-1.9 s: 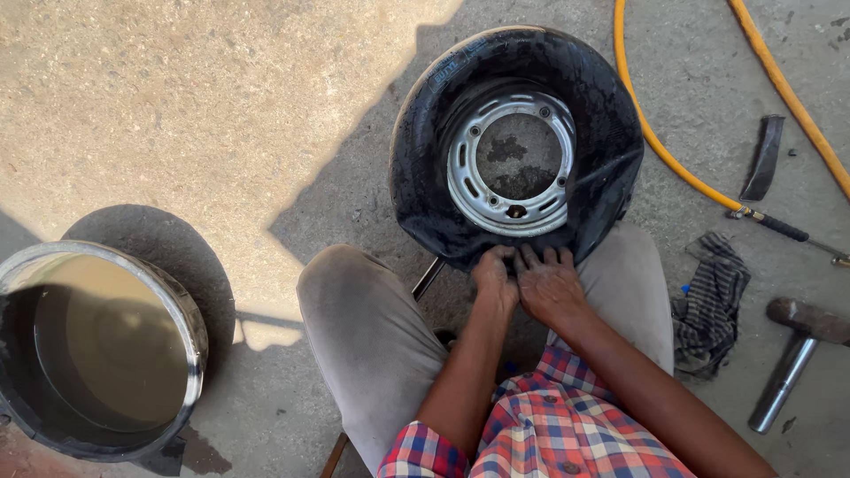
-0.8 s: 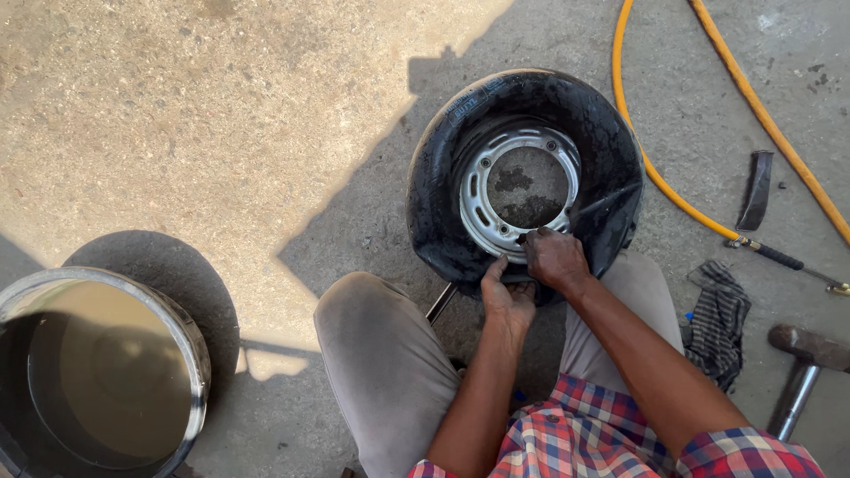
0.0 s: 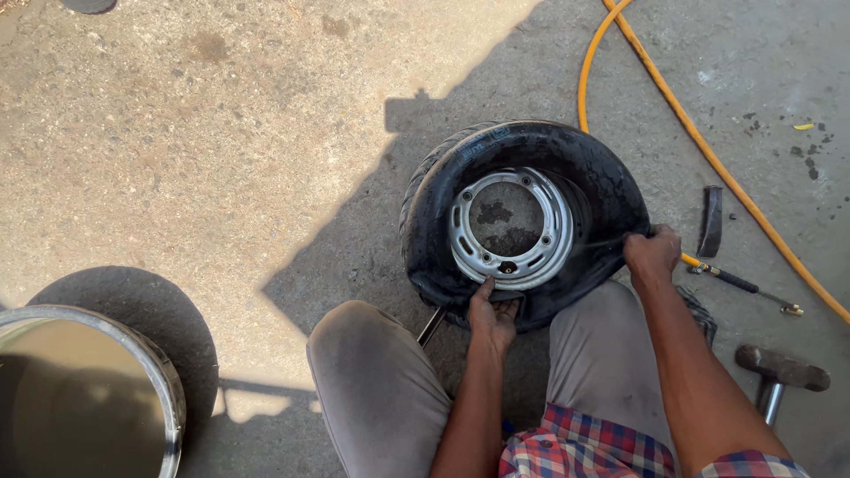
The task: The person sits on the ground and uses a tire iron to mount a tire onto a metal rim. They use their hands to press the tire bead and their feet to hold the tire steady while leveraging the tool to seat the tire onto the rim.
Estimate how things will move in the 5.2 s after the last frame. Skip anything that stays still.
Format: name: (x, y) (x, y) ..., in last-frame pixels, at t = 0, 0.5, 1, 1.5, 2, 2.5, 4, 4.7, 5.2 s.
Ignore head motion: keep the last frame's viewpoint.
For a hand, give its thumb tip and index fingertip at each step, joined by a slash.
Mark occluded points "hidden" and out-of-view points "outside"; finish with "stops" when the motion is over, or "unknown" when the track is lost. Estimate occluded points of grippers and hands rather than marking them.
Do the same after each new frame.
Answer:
black rubber inner tube: (525, 223) (521, 224) (522, 209) (504, 207) (524, 216) (517, 199) (617, 233) (617, 233) (551, 197)
shiny steel tire iron: (432, 327) (432, 327) (432, 327) (432, 327) (432, 327) (432, 327) (586, 293) (660, 335) (649, 323)
left hand: (490, 278)/(498, 277) (497, 281)/(488, 272) (494, 262)/(487, 251) (479, 260)/(473, 250) (499, 266)/(496, 256) (489, 264)/(490, 256) (509, 311)/(476, 277) (483, 180)/(445, 151) (466, 167)/(459, 161)
right hand: (629, 237)/(640, 234) (646, 252)/(642, 262) (620, 356)/(624, 355) (680, 380)/(690, 383) (528, 256)/(521, 231) (453, 285)/(457, 280) (592, 315)/(578, 297) (654, 249)/(675, 240) (607, 215)/(617, 196)

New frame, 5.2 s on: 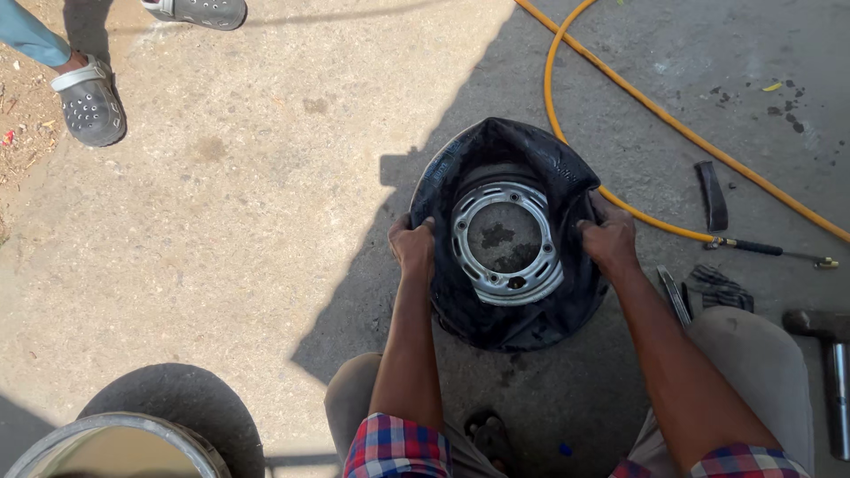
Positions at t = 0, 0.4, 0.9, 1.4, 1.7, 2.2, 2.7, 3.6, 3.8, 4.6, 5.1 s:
black rubber inner tube: (505, 232) (502, 247) (488, 244) (492, 233) (490, 237) (495, 245) (507, 228) (501, 241) (492, 235) (476, 253) (476, 253)
left hand: (433, 217)/(427, 213) (418, 230)/(392, 206) (459, 234)/(435, 202) (465, 235)/(443, 199) (464, 239)/(445, 202) (473, 228)/(445, 190) (427, 249)/(391, 218) (330, 376)/(276, 363) (330, 388)/(271, 370) (326, 399)/(268, 379) (340, 409)/(288, 392)
right hand: (584, 222)/(590, 200) (579, 241)/(617, 208) (534, 231)/(542, 194) (536, 230)/(544, 192) (535, 232)/(546, 195) (536, 226)/(546, 183) (572, 247)/(617, 197) (556, 307)/(592, 263) (551, 304)/(585, 259) (505, 188)/(484, 190) (543, 344)/(543, 330)

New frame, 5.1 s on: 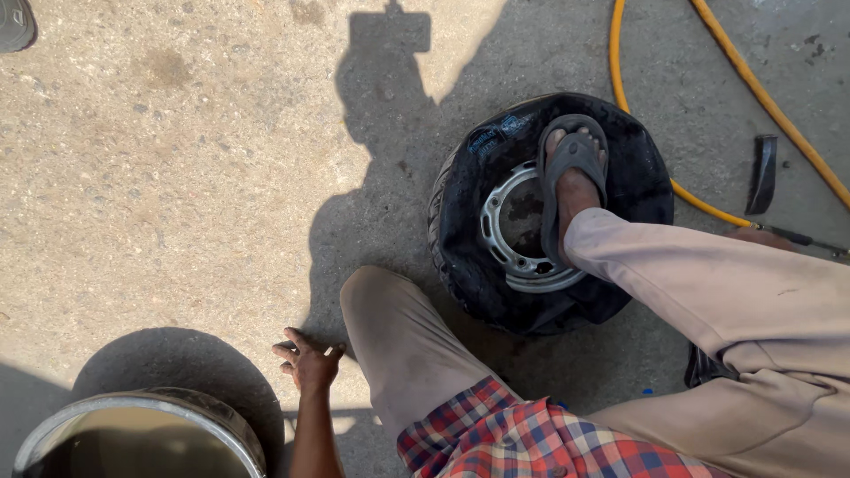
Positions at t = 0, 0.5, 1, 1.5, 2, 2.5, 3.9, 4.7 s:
black rubber inner tube: (555, 210) (573, 221) (587, 212) (592, 209) (593, 212) (608, 194) (593, 205) (596, 209)
left hand: (345, 346)/(285, 329) (478, 288)/(452, 283) (505, 269)/(504, 262) (497, 281)/(488, 283) (497, 293)/(489, 286) (518, 313)/(511, 308) (509, 336)/(505, 345) (514, 319)/(511, 324)
right hand: (582, 303)/(579, 286) (533, 365)/(509, 344) (534, 306)/(511, 287) (523, 305)/(505, 279) (516, 299)/(501, 279) (554, 308)/(543, 288) (562, 354)/(545, 330) (552, 335)/(537, 322)

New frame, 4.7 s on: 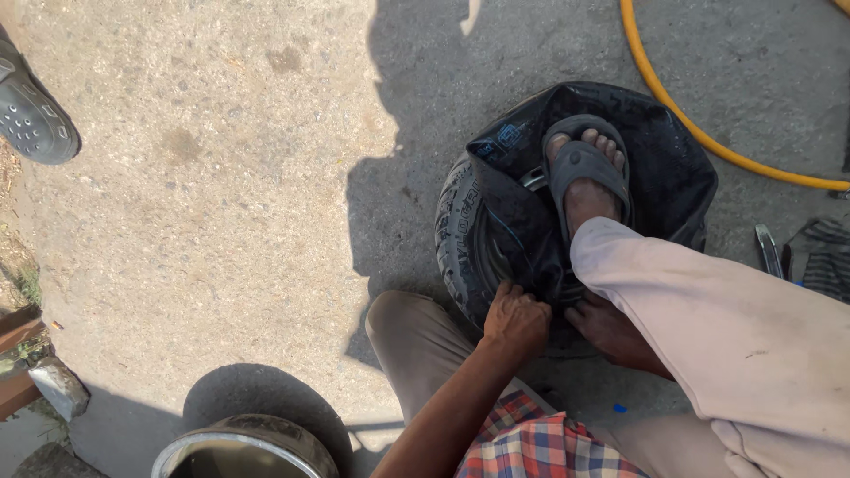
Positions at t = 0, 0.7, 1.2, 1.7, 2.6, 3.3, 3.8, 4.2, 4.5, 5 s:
black rubber inner tube: (591, 193) (582, 175) (583, 172) (593, 179) (602, 177) (600, 154) (615, 162) (616, 174) (622, 190) (624, 179)
left hand: (535, 311)/(535, 315) (542, 308)/(537, 306) (546, 309)/(540, 301) (556, 313)/(554, 301) (567, 326)/(559, 316) (556, 304)/(552, 301) (575, 314)/(574, 306) (580, 317)/(583, 317) (595, 332)/(601, 338) (608, 324)/(617, 325)
right hand: (588, 315)/(570, 302) (523, 263)/(515, 285) (507, 247)/(512, 265) (511, 254)/(527, 226) (507, 246)/(511, 235) (606, 328)/(614, 321) (620, 282)/(627, 283) (560, 219)/(566, 226) (559, 222)/(565, 228) (555, 224)/(561, 231)

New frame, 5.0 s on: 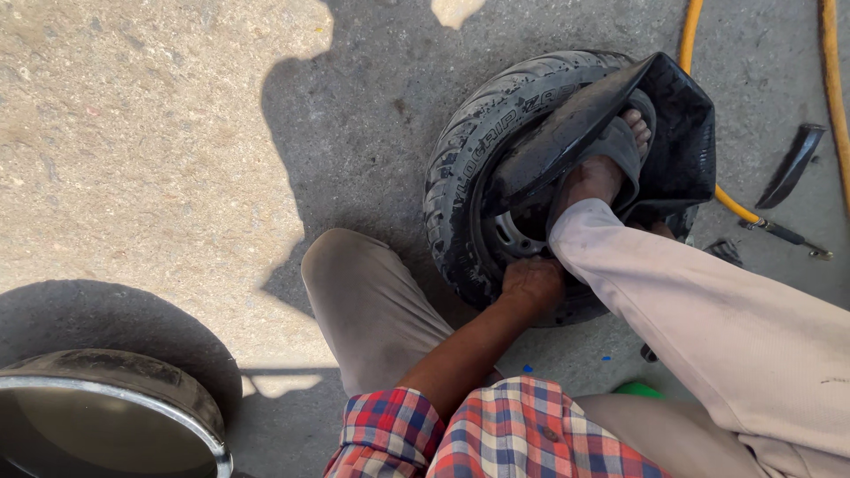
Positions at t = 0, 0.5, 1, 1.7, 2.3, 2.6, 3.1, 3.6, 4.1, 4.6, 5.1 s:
black rubber inner tube: (611, 146) (612, 155) (609, 151) (615, 131) (602, 121) (617, 77) (617, 77) (661, 49) (633, 80) (600, 118) (553, 157)
scooter tire on metal rim: (558, 189) (559, 190) (557, 187) (570, 168) (570, 155) (585, 131) (612, 173) (766, 164) stops
left hand: (551, 279)/(554, 281) (564, 299)/(558, 285) (583, 302)/(574, 276) (616, 299)/(603, 259) (603, 298)/(603, 265) (487, 161)/(473, 123) (494, 168)/(479, 83) (651, 59)/outside (577, 73)/(609, 42) (595, 100)/(563, 105) (707, 179)/(757, 135)
right hand: (543, 169)/(537, 177) (539, 163)/(533, 170) (538, 160)/(532, 166) (543, 165)/(535, 169) (557, 180)/(546, 181) (581, 179)/(565, 177) (644, 165)/(617, 157) (729, 145)/(755, 108) (751, 142)/(763, 97) (718, 150)/(729, 112) (680, 209)/(716, 163)

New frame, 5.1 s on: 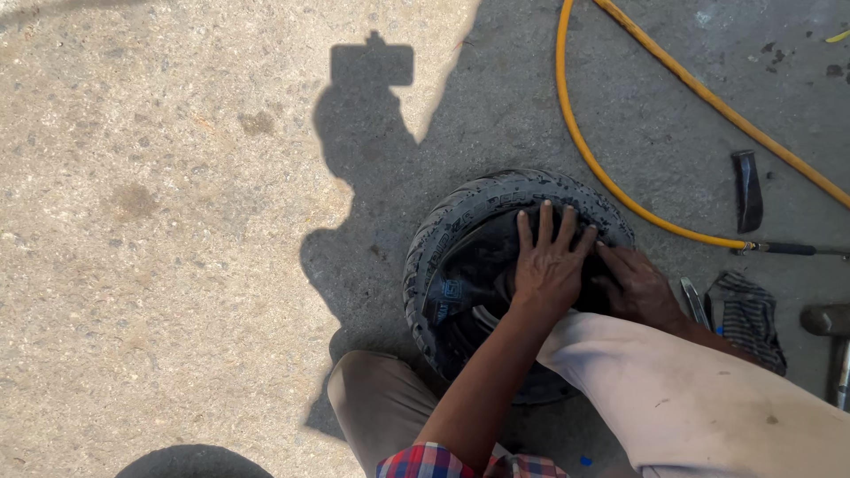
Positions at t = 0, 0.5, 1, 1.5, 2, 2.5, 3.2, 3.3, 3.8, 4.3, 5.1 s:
black rubber inner tube: (505, 272) (482, 282) (484, 271) (487, 281) (493, 283) (493, 292) (489, 294) (493, 295) (493, 302) (502, 312) (485, 280)
scooter tire on metal rim: (521, 285) (521, 285) (521, 286) (508, 284) (516, 289) (518, 291) (518, 293) (518, 293) (511, 302) (513, 316) (520, 274)
left hand: (577, 262)/(592, 221) (580, 290)/(569, 275) (585, 290)/(570, 255) (598, 288)/(607, 270) (561, 244)/(584, 260) (584, 247)/(584, 276) (555, 263)/(578, 277) (559, 263)/(582, 280) (551, 278)/(572, 279) (594, 277)/(597, 277) (390, 239)/(414, 238)
right hand: (595, 281)/(594, 241) (611, 243)/(616, 232) (634, 215)/(601, 230) (638, 228)/(605, 240) (639, 232)/(608, 243) (637, 239)/(607, 254) (639, 240)/(611, 257) (639, 238)/(611, 253) (635, 249)/(603, 265) (638, 257)/(606, 270) (509, 271)/(496, 243)

